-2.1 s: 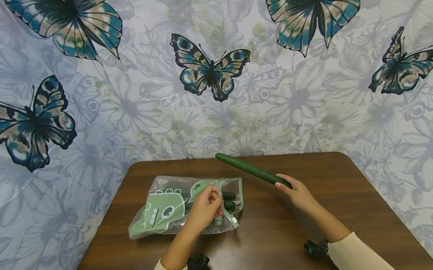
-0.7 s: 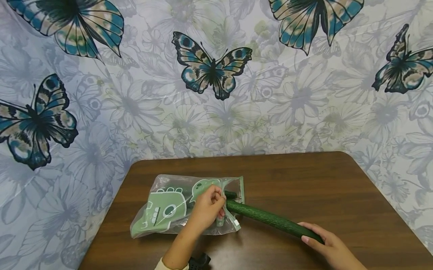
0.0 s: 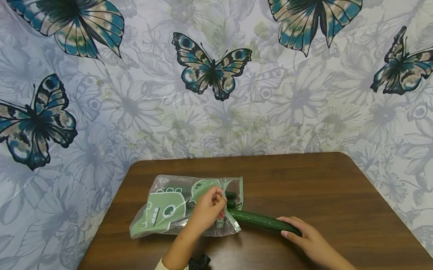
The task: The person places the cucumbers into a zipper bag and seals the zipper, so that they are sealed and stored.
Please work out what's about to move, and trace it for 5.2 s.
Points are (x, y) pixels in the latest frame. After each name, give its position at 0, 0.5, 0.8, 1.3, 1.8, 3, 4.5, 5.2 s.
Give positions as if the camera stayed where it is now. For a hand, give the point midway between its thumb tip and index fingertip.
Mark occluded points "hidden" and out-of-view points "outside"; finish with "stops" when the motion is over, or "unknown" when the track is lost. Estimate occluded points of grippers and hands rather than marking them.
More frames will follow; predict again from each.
long green cucumber: (255, 219) (240, 217) (233, 216) (231, 215) (231, 218) (204, 212) hidden hidden
right hand: (273, 225) (258, 221) (251, 218) (243, 217) (246, 219) (223, 208) (225, 214) (227, 221)

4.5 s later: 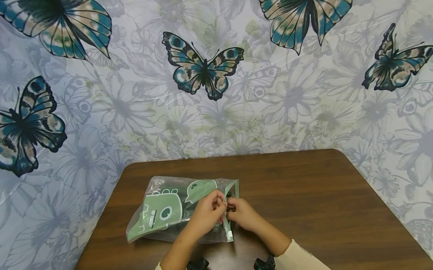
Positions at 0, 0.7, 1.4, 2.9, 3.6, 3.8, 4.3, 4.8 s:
clear zipper bag with green dinosaur print: (183, 209) (183, 208) (184, 207) (228, 182) (242, 183) (239, 181) (238, 180) (236, 178)
left hand: (221, 203) (219, 201) (220, 194) (220, 141) (234, 133) (233, 133) (230, 132) (225, 129)
right hand: (220, 214) (222, 222) (223, 217) (224, 137) (234, 128) (233, 129) (235, 130) (238, 133)

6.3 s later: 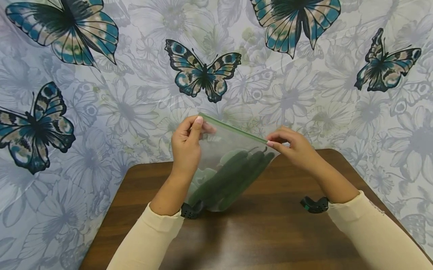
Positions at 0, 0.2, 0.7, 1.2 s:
clear zipper bag with green dinosaur print: (223, 164) (222, 164) (218, 159) (220, 150)
left hand: (199, 121) (197, 120) (188, 117) (186, 104)
right hand: (262, 143) (265, 144) (269, 142) (264, 117)

